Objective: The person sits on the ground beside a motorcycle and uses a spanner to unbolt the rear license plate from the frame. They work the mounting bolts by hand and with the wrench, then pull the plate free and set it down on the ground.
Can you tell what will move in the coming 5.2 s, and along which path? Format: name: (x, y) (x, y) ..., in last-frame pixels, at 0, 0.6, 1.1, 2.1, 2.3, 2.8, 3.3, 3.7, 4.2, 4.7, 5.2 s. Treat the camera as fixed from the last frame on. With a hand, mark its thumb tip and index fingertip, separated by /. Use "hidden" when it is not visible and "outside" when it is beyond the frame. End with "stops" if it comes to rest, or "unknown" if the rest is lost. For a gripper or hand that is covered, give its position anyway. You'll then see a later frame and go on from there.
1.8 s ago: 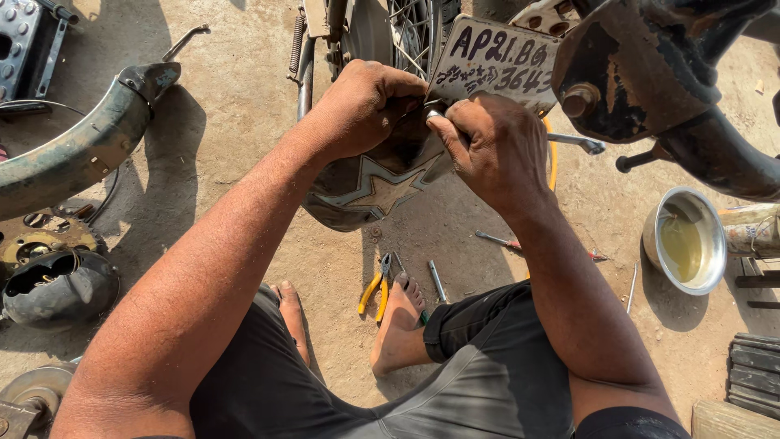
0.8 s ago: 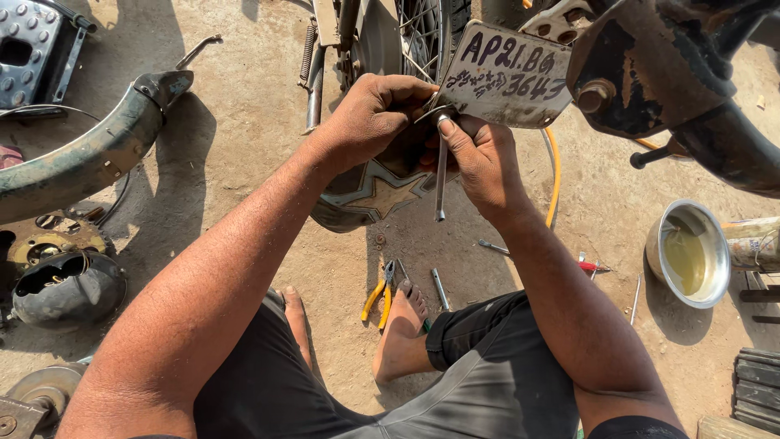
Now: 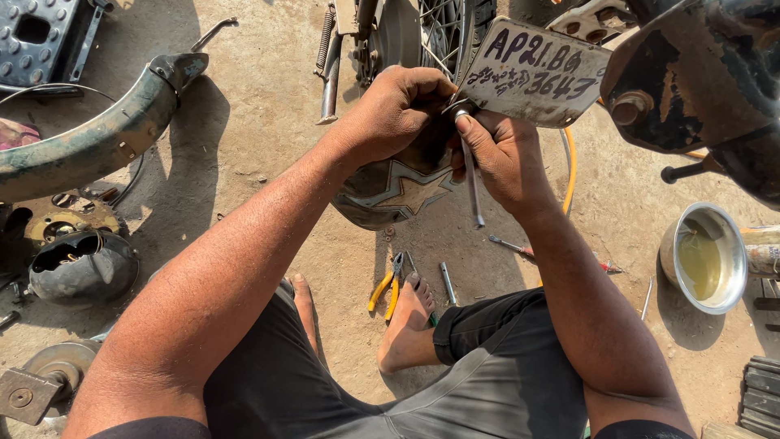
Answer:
steel ring spanner: (470, 171) (521, 148) (460, 169) (541, 144) (471, 139) (451, 165) (449, 170) (468, 166) (560, 135) (546, 135) (538, 142)
black mud flap with star design: (400, 180) (408, 168) (401, 191) (409, 166) (408, 165) (391, 174) (398, 172) (400, 182) (399, 173) (394, 181) (391, 182)
left hand: (438, 110)/(460, 98) (440, 94)/(452, 87) (451, 104)/(464, 90) (425, 89)/(437, 82) (441, 91)/(455, 83) (437, 100)/(464, 90) (434, 112)/(468, 95) (439, 104)/(447, 94) (451, 105)/(449, 96) (448, 107)/(443, 98) (417, 110)/(435, 107)
right hand: (458, 119)/(453, 139) (467, 118)/(481, 133) (474, 116)/(456, 111) (468, 124)/(481, 130) (461, 121)/(462, 142) (465, 118)/(450, 126) (468, 117)/(450, 121) (462, 120)/(451, 135) (465, 120)/(481, 125) stops

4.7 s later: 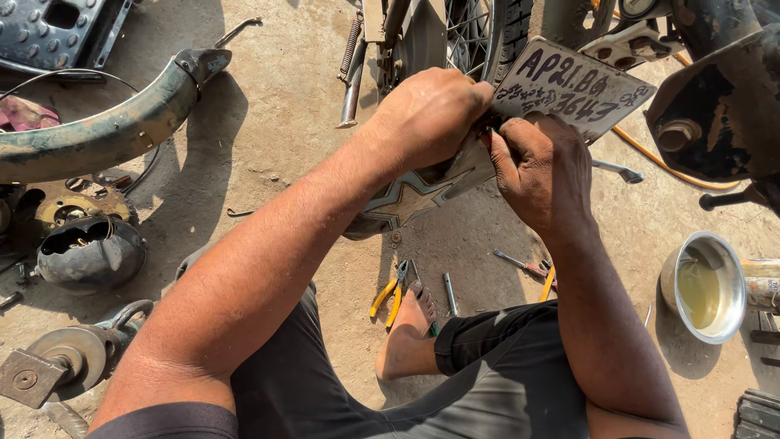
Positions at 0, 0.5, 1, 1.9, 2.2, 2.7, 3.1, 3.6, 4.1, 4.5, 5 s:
steel ring spanner: (568, 155) (560, 160) (496, 150) (565, 157) (551, 161) (472, 177) (576, 154) (577, 155) (484, 174) (490, 180) (581, 157)
black mud flap with star design: (412, 189) (410, 189) (422, 174) (411, 198) (416, 183) (416, 180) (418, 184) (424, 178) (414, 172) (414, 176) (419, 183)
left hand: (471, 120)/(467, 111) (441, 121)/(459, 120) (460, 110)/(483, 100) (460, 117)/(473, 112) (447, 116)/(455, 123) (464, 118)/(485, 106) (471, 120)/(469, 116) (456, 111)/(457, 104) (483, 104)/(495, 95) (482, 110)/(495, 103) (477, 113)/(478, 109)
right hand: (492, 136)/(503, 138) (486, 136)/(501, 142) (482, 132)/(469, 149) (487, 140)/(500, 142) (486, 137)/(497, 145) (484, 134)/(463, 144) (485, 138)/(500, 147) (487, 139)/(502, 147) (490, 134)/(473, 152) (484, 130)/(476, 154) (493, 138)/(505, 148)

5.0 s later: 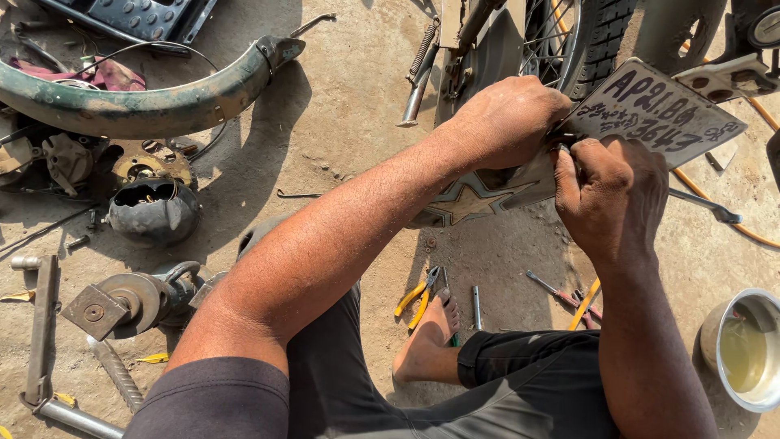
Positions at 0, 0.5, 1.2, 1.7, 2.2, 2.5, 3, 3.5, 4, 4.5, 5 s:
steel ring spanner: (652, 185) (607, 191) (660, 174) (649, 189) (533, 187) (529, 190) (634, 186) (567, 166) (622, 189) (552, 194) (574, 175)
left hand: (546, 128)/(547, 124) (546, 111)/(555, 106) (557, 120)/(561, 120) (542, 130)/(545, 123) (530, 130)/(559, 124) (540, 134)/(559, 123) (532, 134)/(533, 126) (536, 132)/(557, 123) (551, 116)/(543, 121) (566, 119)/(566, 129) (564, 123)/(574, 129)
right hand: (560, 154)/(571, 166) (558, 152)/(563, 169) (570, 154)/(585, 169) (559, 155)/(572, 165) (556, 147)/(529, 155) (561, 151)/(539, 148) (550, 156)/(566, 164) (546, 153)/(545, 177) (552, 154)/(564, 162) (562, 147)/(546, 157) (553, 152)/(561, 170)

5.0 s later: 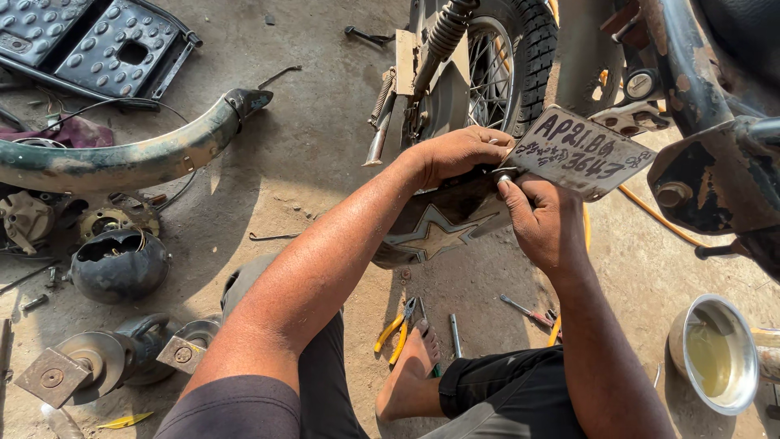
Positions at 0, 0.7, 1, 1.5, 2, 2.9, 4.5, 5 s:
steel ring spanner: (524, 204) (526, 209) (526, 206) (549, 219) (546, 231) (539, 255) (478, 262) (496, 262)
black mud flap with star design: (436, 222) (442, 223) (440, 224) (443, 221) (426, 227) (371, 236) (390, 224) (404, 259)
left hand: (511, 158)/(522, 163) (509, 160)/(523, 167) (514, 153)/(522, 165) (503, 154)/(508, 157) (473, 203)/(481, 198) (410, 193)/(413, 184) (411, 194)/(418, 180) unknown
right hand: (503, 184)/(513, 200) (503, 188)/(505, 201) (502, 186)/(505, 201) (495, 198)/(509, 205) (486, 211)/(507, 221) (513, 248)/(528, 255) (454, 246)/(454, 257) (460, 251)/(464, 246)

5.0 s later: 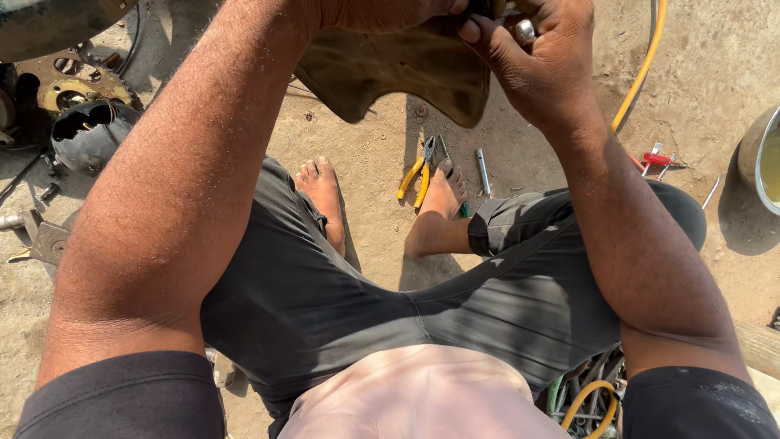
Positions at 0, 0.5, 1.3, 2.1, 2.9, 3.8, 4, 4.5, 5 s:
steel ring spanner: (526, 39) (533, 29) (525, 83) (532, 89) (511, 138) (524, 124) (523, 124) (557, 112) (579, 98)
black mud flap with star design: (396, 61) (414, 76) (430, 80) (426, 106) (433, 144) (460, 53) (480, 39) (468, 43) (445, 119)
right hand: (472, 31)/(479, 25) (480, 5)/(486, 17) (490, 20)/(486, 41) (500, 22)/(492, 39) (471, 86)/(473, 96) (528, 48)/(502, 38) (530, 21)/(522, 40) (529, 40)/(535, 59) (540, 74)/(554, 68)

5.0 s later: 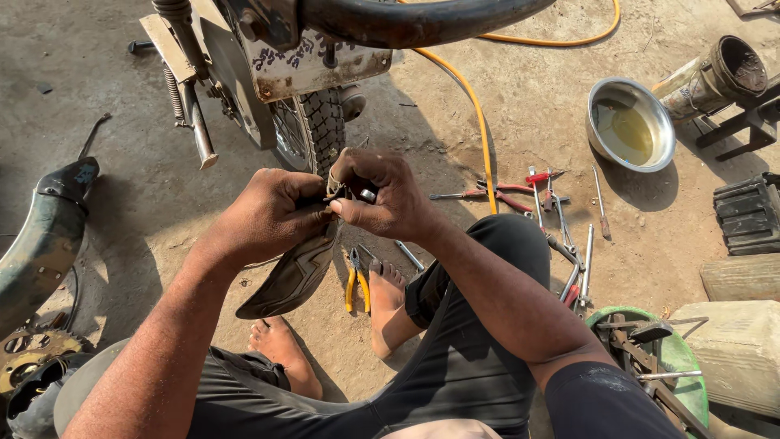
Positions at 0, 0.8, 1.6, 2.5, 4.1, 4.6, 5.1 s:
steel ring spanner: (372, 204) (391, 240) (419, 240) (405, 224) (403, 256) (418, 245) (441, 220)
black mud flap with star design: (296, 256) (298, 284) (322, 319) (326, 276) (173, 235) (164, 267) (155, 297)
left hand: (337, 214)/(327, 207) (366, 229)/(341, 226) (370, 219)/(362, 244) (366, 193)/(357, 209) (142, 104)/(133, 160) unknown
right hand: (336, 204)/(346, 194) (368, 203)/(369, 218) (381, 237)/(387, 217) (365, 213)/(374, 201) (357, 256)/(373, 250) (377, 240)/(379, 224) (399, 219)/(405, 205)

